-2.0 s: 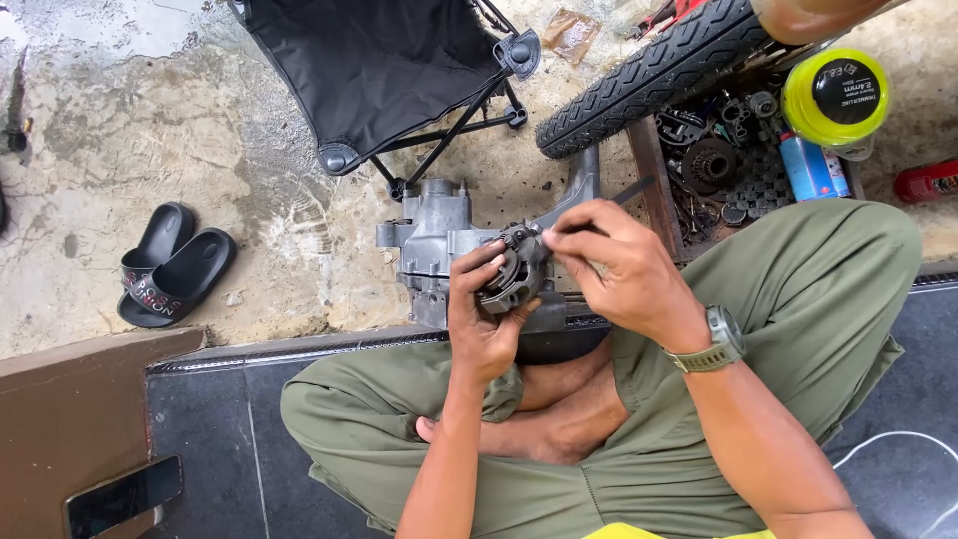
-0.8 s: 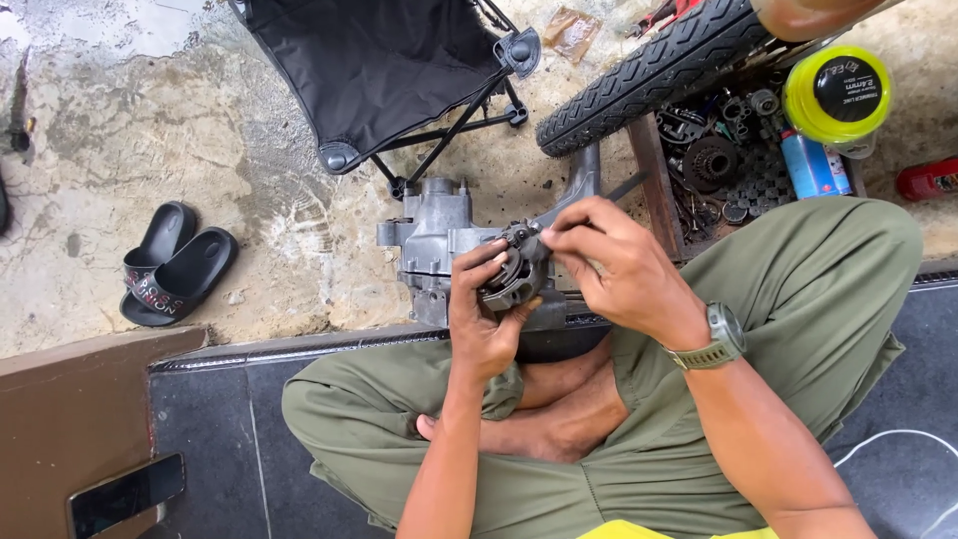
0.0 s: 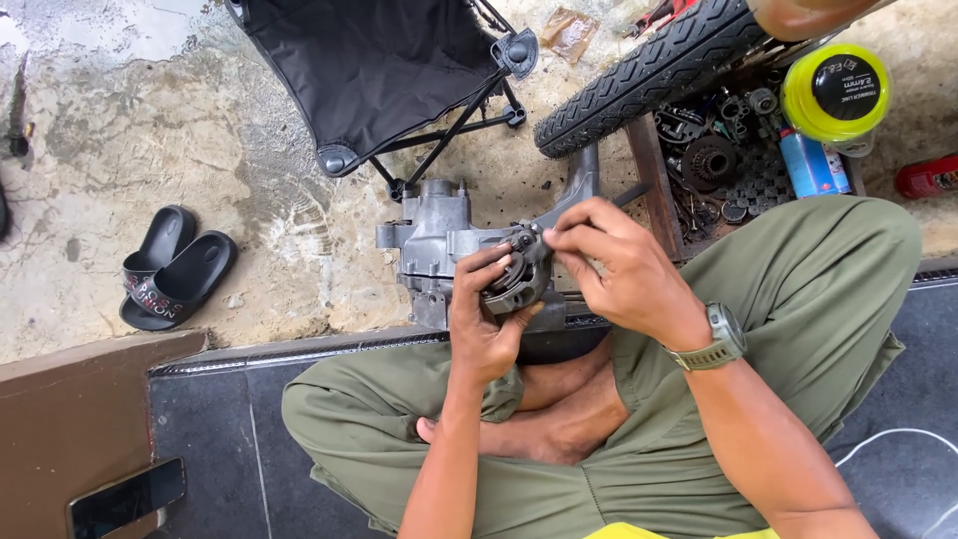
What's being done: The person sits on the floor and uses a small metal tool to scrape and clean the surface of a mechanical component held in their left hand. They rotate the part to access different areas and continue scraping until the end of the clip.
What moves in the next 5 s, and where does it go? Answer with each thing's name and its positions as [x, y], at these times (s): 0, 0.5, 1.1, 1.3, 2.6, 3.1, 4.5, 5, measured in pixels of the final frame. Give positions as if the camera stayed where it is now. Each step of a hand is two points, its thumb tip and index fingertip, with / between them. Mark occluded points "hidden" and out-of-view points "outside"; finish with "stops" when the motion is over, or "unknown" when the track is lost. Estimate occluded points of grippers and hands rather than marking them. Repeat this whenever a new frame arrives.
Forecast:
thin flat metal scraper blade: [603, 208] [608, 215] [612, 207] [597, 217] [611, 226] [616, 207] [622, 209] [610, 215]
right hand: [555, 246]/[554, 256] [557, 250]/[557, 258] [554, 248]/[554, 257] [553, 254]/[552, 264] [566, 247]/[551, 247] [573, 235]/[568, 227] [559, 248]/[560, 260] [555, 264]/[555, 273]

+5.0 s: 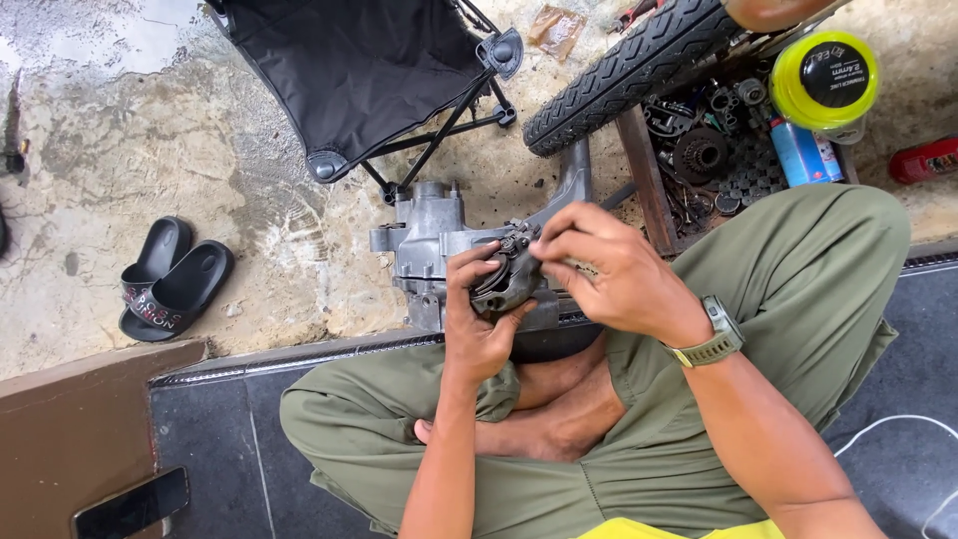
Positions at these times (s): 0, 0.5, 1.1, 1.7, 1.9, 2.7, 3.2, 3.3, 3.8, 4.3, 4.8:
left hand: [534, 297]/[493, 267] [533, 296]/[493, 265] [535, 294]/[496, 265] [535, 294]/[496, 262] [533, 293]/[492, 260] [522, 288]/[476, 253] [517, 284]/[468, 248] [520, 284]/[470, 247] stops
right hand: [543, 262]/[544, 270] [541, 270]/[546, 275] [550, 249]/[555, 257] [537, 279]/[543, 285] [543, 263]/[548, 272] [527, 284]/[535, 290] [527, 278]/[535, 286] [535, 257]/[539, 267] stops

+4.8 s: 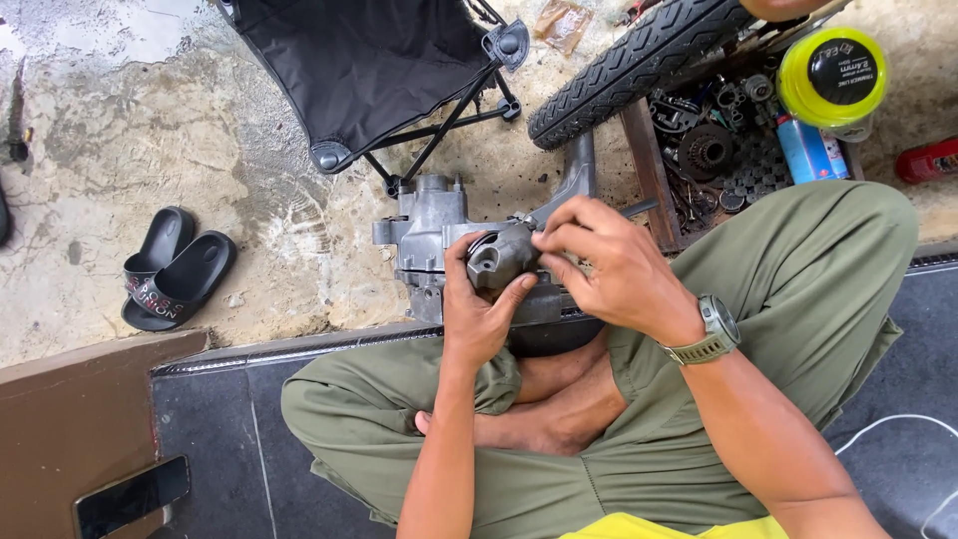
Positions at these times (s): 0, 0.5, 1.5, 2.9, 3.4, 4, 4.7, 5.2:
thin flat metal scraper blade: [608, 216] [600, 219] [601, 220] [611, 198] [606, 193] [596, 193] [601, 193] [600, 200]
left hand: [523, 277]/[472, 232] [524, 275]/[476, 229] [523, 273]/[475, 228] [518, 280]/[476, 231] [519, 285]/[486, 234] [508, 287]/[487, 238] stops

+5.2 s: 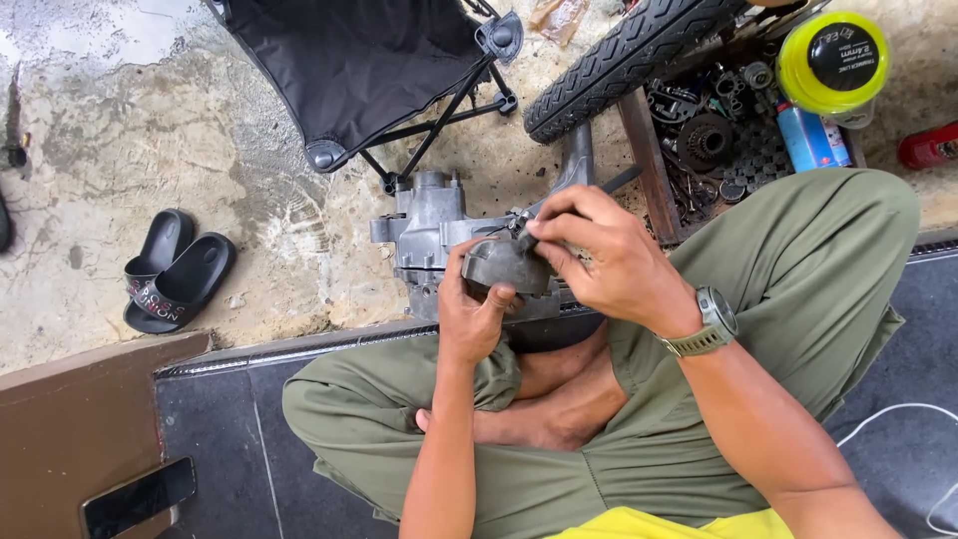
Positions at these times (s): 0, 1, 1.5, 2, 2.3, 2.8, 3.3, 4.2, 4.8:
round grey metal engine component: [506, 262] [509, 263] [508, 262] [506, 263] [505, 264] [502, 264] [501, 263] [496, 268] [485, 266]
left hand: [506, 288]/[488, 237] [517, 288]/[487, 235] [520, 288]/[488, 235] [517, 287]/[487, 237] [521, 290]/[489, 237] [523, 289]/[488, 238] [518, 290]/[487, 238] [507, 298]/[480, 236] [481, 307]/[463, 239]
right hand: [539, 240]/[536, 246] [535, 243]/[540, 248] [537, 243]/[542, 248] [531, 255]/[541, 262] [526, 256]/[537, 264] [524, 267]/[534, 274] [526, 266]/[534, 270] [527, 263]/[541, 270] [525, 260]/[527, 261]

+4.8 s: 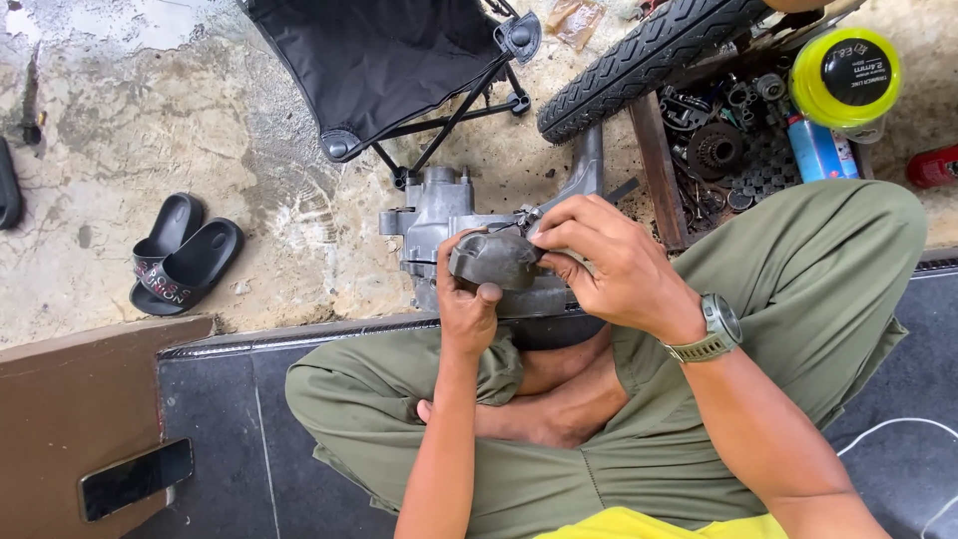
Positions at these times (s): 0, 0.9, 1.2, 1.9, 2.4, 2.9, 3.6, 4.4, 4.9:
round grey metal engine component: [494, 259] [497, 260] [493, 260] [483, 264] [473, 263] [476, 266] [469, 269] [479, 267] [477, 272]
thin flat metal scraper blade: [596, 205] [594, 207] [589, 209] [599, 217] [581, 240] [588, 239] [582, 237] [576, 217] [579, 223]
left hand: [489, 299]/[473, 232] [500, 301]/[482, 228] [497, 301]/[480, 228] [472, 299]/[478, 229] [453, 290]/[478, 229] [453, 282]/[477, 223] [442, 274]/[466, 227] stops
right hand: [536, 252]/[538, 253] [537, 262]/[541, 265] [527, 271]/[540, 277] [529, 250]/[544, 264] [507, 277]/[517, 280] [533, 255]/[516, 257] [501, 278]/[493, 273] [531, 246]/[508, 243] [525, 246]/[506, 248]

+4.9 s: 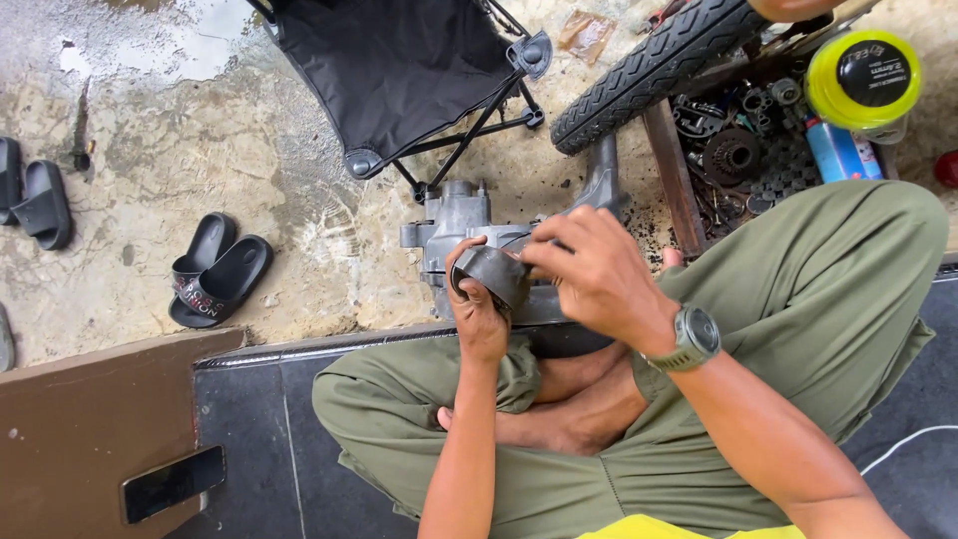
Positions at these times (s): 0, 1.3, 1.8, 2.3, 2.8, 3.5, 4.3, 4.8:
round grey metal engine component: [493, 279] [495, 275] [491, 281] [489, 279] [494, 280] [522, 321] [510, 322] [509, 322]
thin flat metal scraper blade: [590, 229] [609, 232] [605, 233] [594, 242] [596, 254] [629, 265] [629, 275] [578, 294]
left hand: [461, 284]/[484, 238] [464, 283]/[480, 238] [464, 289]/[483, 240] [465, 294]/[482, 243] [462, 284]/[493, 246] [467, 315]/[517, 283] [454, 310]/[504, 283] [444, 315]/[497, 283]
right hand: [538, 252]/[520, 255] [530, 274]/[552, 280] [526, 281]/[549, 285] [509, 300]/[531, 305] [513, 317]/[536, 323] [539, 349]/[557, 339] [544, 352]/[554, 354] [537, 351]/[533, 275]

